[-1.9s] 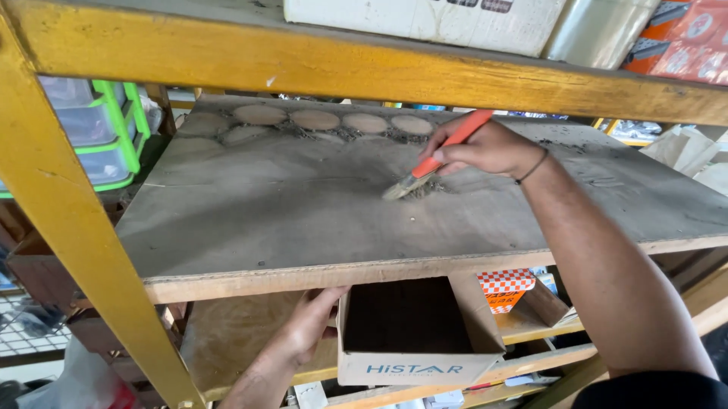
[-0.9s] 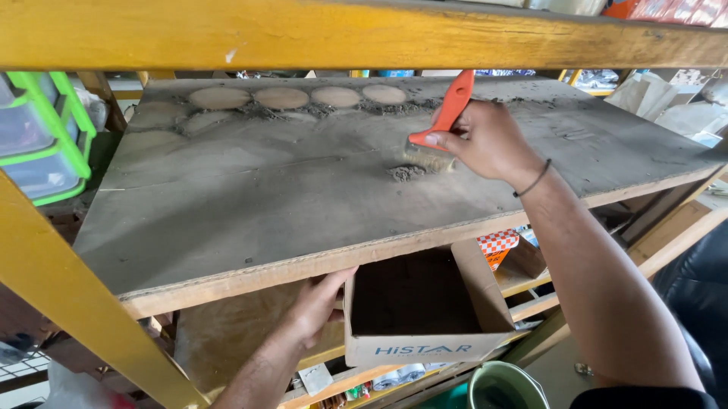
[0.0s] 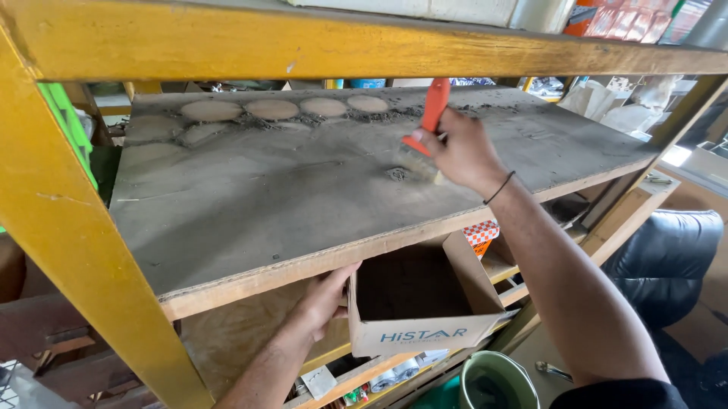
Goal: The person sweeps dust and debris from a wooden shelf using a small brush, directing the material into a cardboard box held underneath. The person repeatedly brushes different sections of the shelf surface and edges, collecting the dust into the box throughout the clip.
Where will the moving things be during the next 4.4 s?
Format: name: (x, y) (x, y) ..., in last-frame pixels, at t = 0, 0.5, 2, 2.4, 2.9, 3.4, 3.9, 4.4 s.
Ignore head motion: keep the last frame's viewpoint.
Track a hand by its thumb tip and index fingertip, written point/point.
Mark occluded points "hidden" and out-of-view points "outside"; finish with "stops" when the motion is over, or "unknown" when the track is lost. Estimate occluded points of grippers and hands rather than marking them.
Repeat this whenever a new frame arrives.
orange-handled paintbrush: (428, 133) (422, 150) (448, 159) (470, 197) (461, 185) (430, 166) (430, 148) (402, 140)
HiSTAR cardboard box: (420, 295) (414, 300) (432, 303) (430, 304) (431, 310) stops
left hand: (359, 261)/(371, 274) (351, 259)/(362, 273) (374, 260)/(350, 265) (371, 265)/(346, 266) (375, 273)/(346, 267) (373, 273)/(343, 265) (373, 273)/(346, 269) (375, 273)/(343, 272)
right hand: (417, 128)/(429, 133) (414, 161)/(407, 152) (437, 171)/(434, 159) (452, 211)/(447, 198) (446, 197)/(443, 187) (424, 177)/(425, 166) (424, 157)/(437, 152) (395, 155)/(404, 145)

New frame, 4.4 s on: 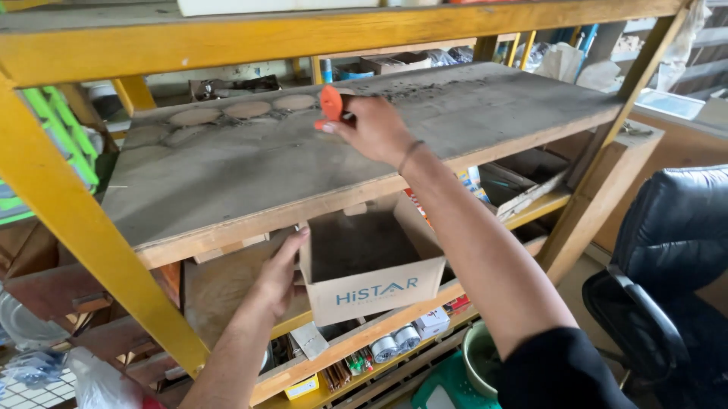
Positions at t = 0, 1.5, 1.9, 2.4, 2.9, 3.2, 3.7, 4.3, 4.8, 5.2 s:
orange-handled paintbrush: (331, 116) (356, 155) (363, 192) (378, 184) (371, 193) (396, 165) (399, 124) (356, 120) (331, 137) (382, 105)
HiSTAR cardboard box: (370, 260) (366, 266) (355, 273) (370, 272) (365, 271) (374, 261) (385, 255) (365, 264) stops
left hand: (309, 226)/(301, 236) (303, 233)/(302, 245) (292, 232)/(293, 242) (304, 234)/(306, 240) (300, 234)/(301, 243) (313, 228)/(310, 239) (326, 221)/(321, 233) (301, 231)/(297, 241) stops
right hand: (325, 129)/(335, 120) (346, 167)/(343, 160) (351, 194)/(346, 186) (366, 197)/(367, 185) (363, 201)/(361, 191) (386, 174)/(383, 160) (383, 139)/(383, 128) (343, 135)/(344, 128) (327, 146)/(327, 137) (375, 115)/(385, 112)

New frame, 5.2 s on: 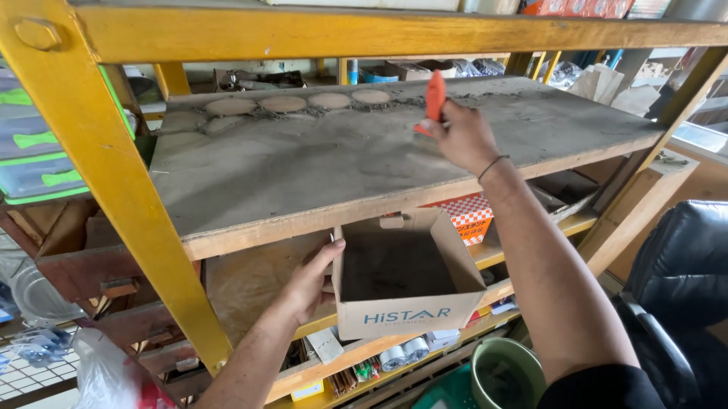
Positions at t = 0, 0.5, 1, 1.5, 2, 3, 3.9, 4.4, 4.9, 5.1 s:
orange-handled paintbrush: (432, 114) (373, 117) (380, 179) (393, 191) (340, 161) (402, 158) (529, 192) (691, 71) (609, 97) (599, 105)
HiSTAR cardboard box: (404, 277) (402, 277) (398, 281) (399, 283) (395, 287) (390, 291) (469, 277) (604, 231) (623, 214) (628, 210)
left hand: (348, 237)/(334, 242) (343, 237)/(330, 240) (338, 237)/(329, 239) (340, 245)/(333, 243) (338, 246)/(329, 247) (332, 248)/(324, 246) (425, 233)/(406, 242) (557, 201)/(551, 197) (593, 183)/(547, 188) (599, 179)/(551, 187)
right hand: (425, 123)/(434, 120) (365, 137)/(379, 130) (373, 185)/(371, 176) (382, 198)/(381, 187) (332, 179)/(328, 167) (391, 173)/(391, 165) (516, 197)/(516, 187) (682, 78)/(688, 75) (609, 111)/(614, 107) (602, 118)/(606, 115)

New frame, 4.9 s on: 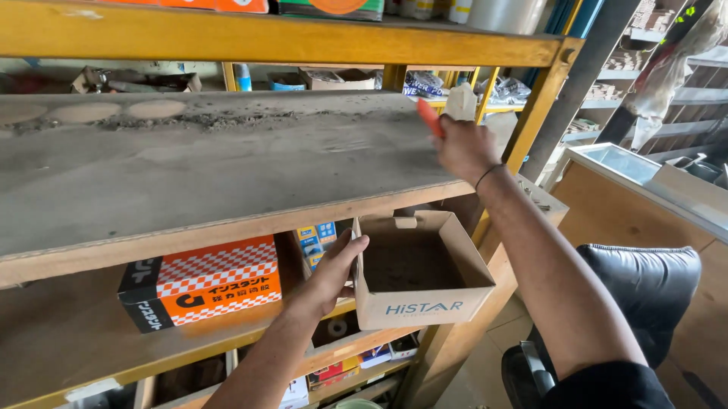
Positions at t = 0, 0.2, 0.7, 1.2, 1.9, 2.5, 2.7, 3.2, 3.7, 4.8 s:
orange-handled paintbrush: (433, 122) (399, 131) (450, 124) (382, 149) (396, 162) (371, 199) (362, 184) (248, 176) outside outside
HiSTAR cardboard box: (420, 272) (427, 266) (424, 262) (417, 264) (402, 268) (378, 280) (351, 287) (248, 312) (140, 336) (36, 357)
left hand: (369, 232)/(350, 231) (377, 228)/(356, 229) (372, 226)/(353, 228) (361, 227)/(343, 228) (344, 234)/(330, 237) (317, 248)/(309, 249) (285, 254)/(284, 249) (162, 271)/(189, 260) (29, 289)/(88, 277) outside
right hand: (433, 138)/(443, 133) (399, 148)/(413, 144) (449, 134)/(455, 130) (379, 166)/(398, 162) (389, 172)/(389, 163) (362, 209)/(364, 198) (346, 201)/(350, 192) (238, 186)/(256, 183) outside/(13, 235) outside

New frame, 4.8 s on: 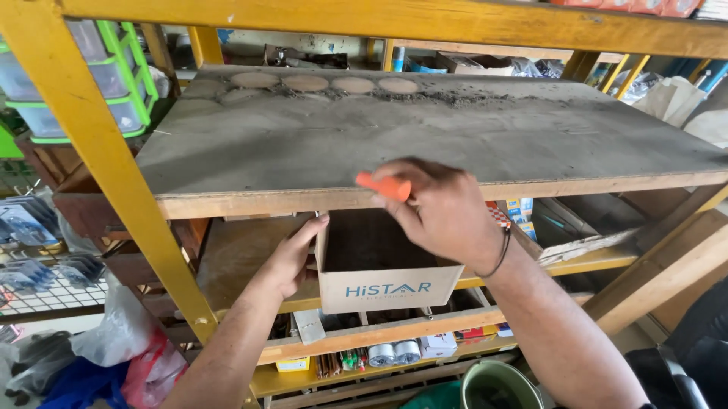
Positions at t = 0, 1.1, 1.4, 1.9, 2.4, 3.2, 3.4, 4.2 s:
orange-handled paintbrush: (382, 185) (326, 205) (341, 213) (289, 146) (245, 126) (288, 162) (288, 188) (394, 216)
HiSTAR cardboard box: (384, 258) (371, 257) (378, 263) (346, 260) (304, 258) (298, 261) (314, 262) (369, 266)
left hand: (332, 212)/(320, 220) (316, 218)/(307, 213) (324, 217)/(315, 213) (283, 221)/(272, 223) (228, 226)/(225, 228) (220, 236)/(218, 234) (238, 231)/(236, 229) (307, 223)/(317, 233)
right hand: (374, 188)/(373, 177) (327, 199)/(320, 188) (342, 201)/(335, 194) (285, 160)/(288, 144) (239, 155)/(254, 144) (278, 179)/(270, 175) (284, 197)/(280, 190) (392, 210)/(376, 204)

